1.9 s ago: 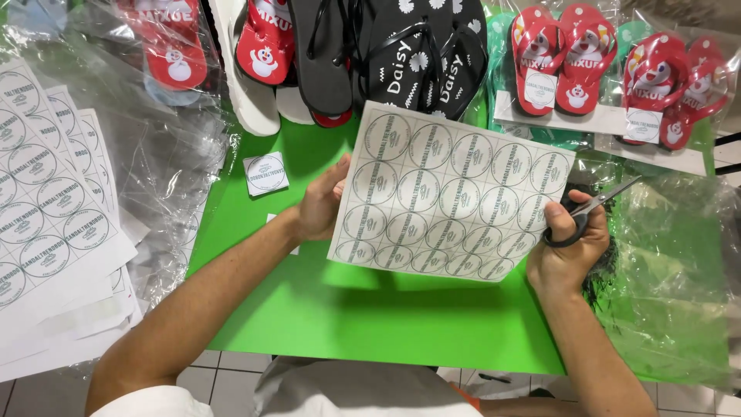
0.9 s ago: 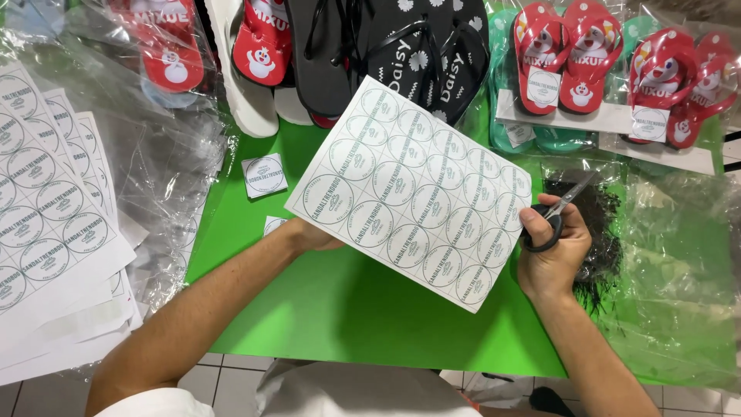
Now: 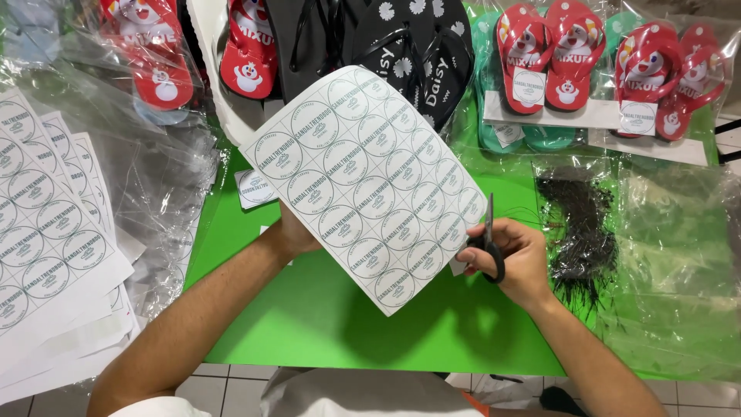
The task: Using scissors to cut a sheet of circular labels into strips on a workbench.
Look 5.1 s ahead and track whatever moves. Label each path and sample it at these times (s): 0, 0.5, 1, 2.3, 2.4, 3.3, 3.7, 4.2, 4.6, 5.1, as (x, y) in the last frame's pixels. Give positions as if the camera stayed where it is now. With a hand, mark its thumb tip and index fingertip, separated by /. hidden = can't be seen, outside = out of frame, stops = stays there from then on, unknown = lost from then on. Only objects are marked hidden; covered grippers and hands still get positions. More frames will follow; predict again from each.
white sheet of circular labels: (368, 189) (365, 194) (361, 198) (398, 177) (390, 185) (388, 196) (389, 206) (388, 224) (378, 217) (361, 188)
black-handled scissors: (490, 239) (528, 215) (491, 233) (502, 230) (504, 231) (511, 230) (513, 239) (514, 246) (499, 252) (496, 238)
left hand: (301, 191)/(324, 198) (303, 197)/(335, 204) (324, 176)/(376, 187) (369, 215)/(389, 206) (348, 176)/(365, 162) (373, 264)/(376, 246) (432, 349)/(416, 300) (300, 268)/(348, 247) (347, 260)/(351, 243) (331, 239)/(339, 225)
right hand: (457, 255)/(468, 233) (499, 218)/(508, 206) (459, 251)/(473, 225) (468, 239)/(486, 217) (470, 242)/(486, 219) (474, 246)/(489, 222) (480, 256)/(492, 234) (475, 263)/(490, 236) (468, 268)/(479, 239) (467, 257)/(476, 229)

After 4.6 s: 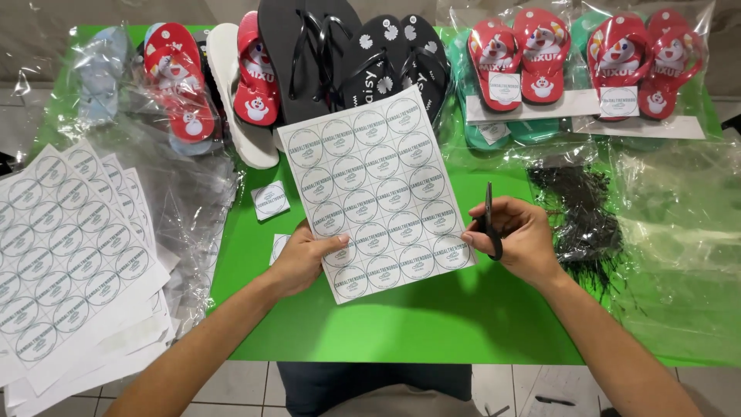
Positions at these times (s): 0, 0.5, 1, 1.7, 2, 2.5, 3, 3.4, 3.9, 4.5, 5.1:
white sheet of circular labels: (376, 197) (362, 175) (339, 164) (334, 156) (332, 156) (335, 156) (336, 157) (336, 156) (336, 153) (337, 158) (338, 159)
black-handled scissors: (489, 222) (486, 211) (478, 219) (472, 224) stops
left hand: (350, 237)/(355, 223) (337, 220)/(344, 209) (325, 222)/(329, 205) (322, 214)/(323, 199) (320, 212)/(328, 222) (325, 210)/(336, 202) (327, 213)/(338, 210) (326, 211)/(335, 199) (328, 209)/(329, 196) (327, 212)/(329, 200) (328, 215)/(330, 200)
right hand: (461, 239)/(470, 213) (460, 230)/(468, 205) (459, 236)/(464, 216) (457, 242)/(458, 229) (457, 240)/(455, 229) (461, 243)/(460, 232) stops

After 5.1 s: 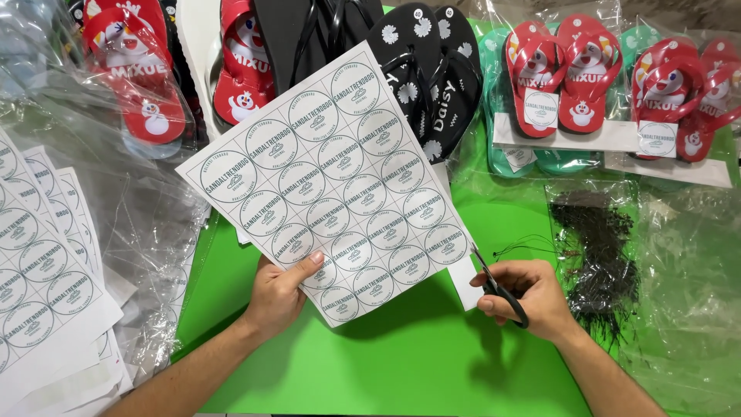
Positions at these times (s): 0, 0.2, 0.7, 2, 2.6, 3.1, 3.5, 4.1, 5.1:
left hand: (318, 255)/(320, 235) (312, 264)/(314, 248) (319, 255)/(322, 240) (319, 257)/(320, 235) (327, 268)/(330, 245) (331, 265)/(325, 256) (332, 267)/(316, 273) (336, 270)/(305, 294) (339, 274)/(302, 306)

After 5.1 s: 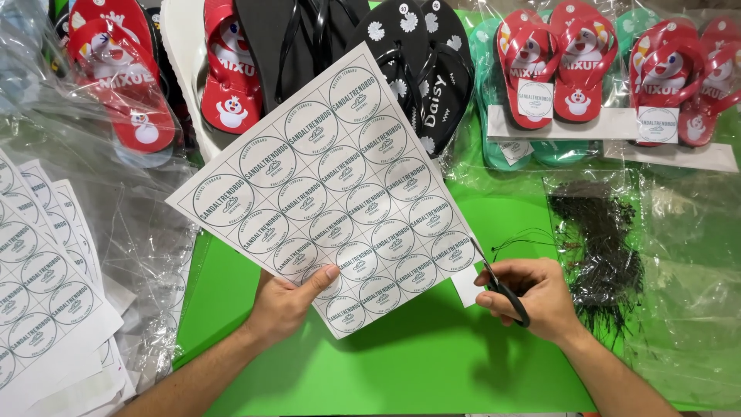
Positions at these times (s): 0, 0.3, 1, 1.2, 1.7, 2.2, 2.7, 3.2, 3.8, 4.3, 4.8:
white sheet of circular labels: (331, 196) (332, 195) (336, 197) (337, 198) (339, 198) (342, 199) (343, 200) stops
left hand: (335, 276)/(299, 309) (335, 276)/(300, 307) (335, 274)/(343, 263) (335, 274)/(344, 276) (336, 274)/(342, 285) (337, 274)/(343, 263) (338, 274)/(343, 253) stops

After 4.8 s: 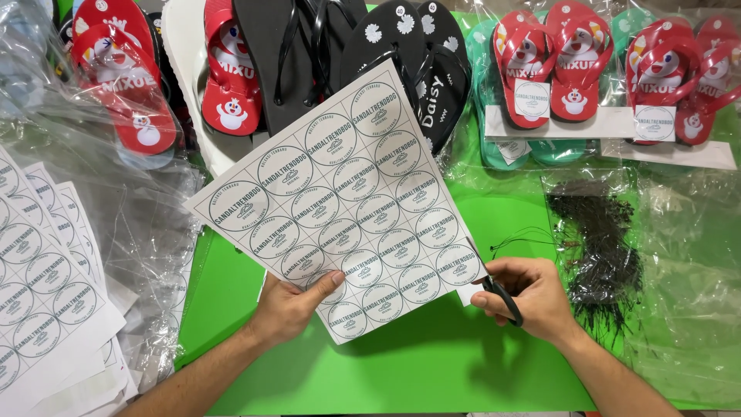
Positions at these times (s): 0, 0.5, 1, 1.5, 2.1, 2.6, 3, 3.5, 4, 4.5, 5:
white sheet of circular labels: (347, 203) (349, 205) (350, 206) (351, 208) (352, 209) (355, 210) stops
left hand: (340, 276)/(345, 256) (341, 276)/(342, 249) (342, 279)/(346, 255) (343, 279)/(345, 252) (344, 279)/(346, 255) (343, 281)/(349, 262) (344, 283)/(350, 264) (345, 282)/(351, 268) (345, 283)/(351, 268) (346, 285)/(348, 300) (346, 284)/(352, 257)

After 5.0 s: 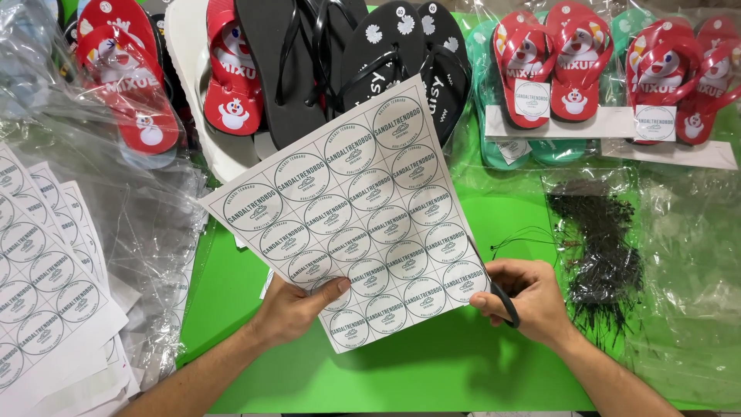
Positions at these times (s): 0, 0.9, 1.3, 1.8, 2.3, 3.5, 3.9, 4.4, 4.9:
white sheet of circular labels: (358, 213) (360, 215) (361, 217) (361, 220) (364, 224) stops
left hand: (347, 283)/(352, 256) (348, 284)/(354, 262) (349, 286)/(358, 269) (351, 287)/(358, 270) (350, 289)/(361, 268) stops

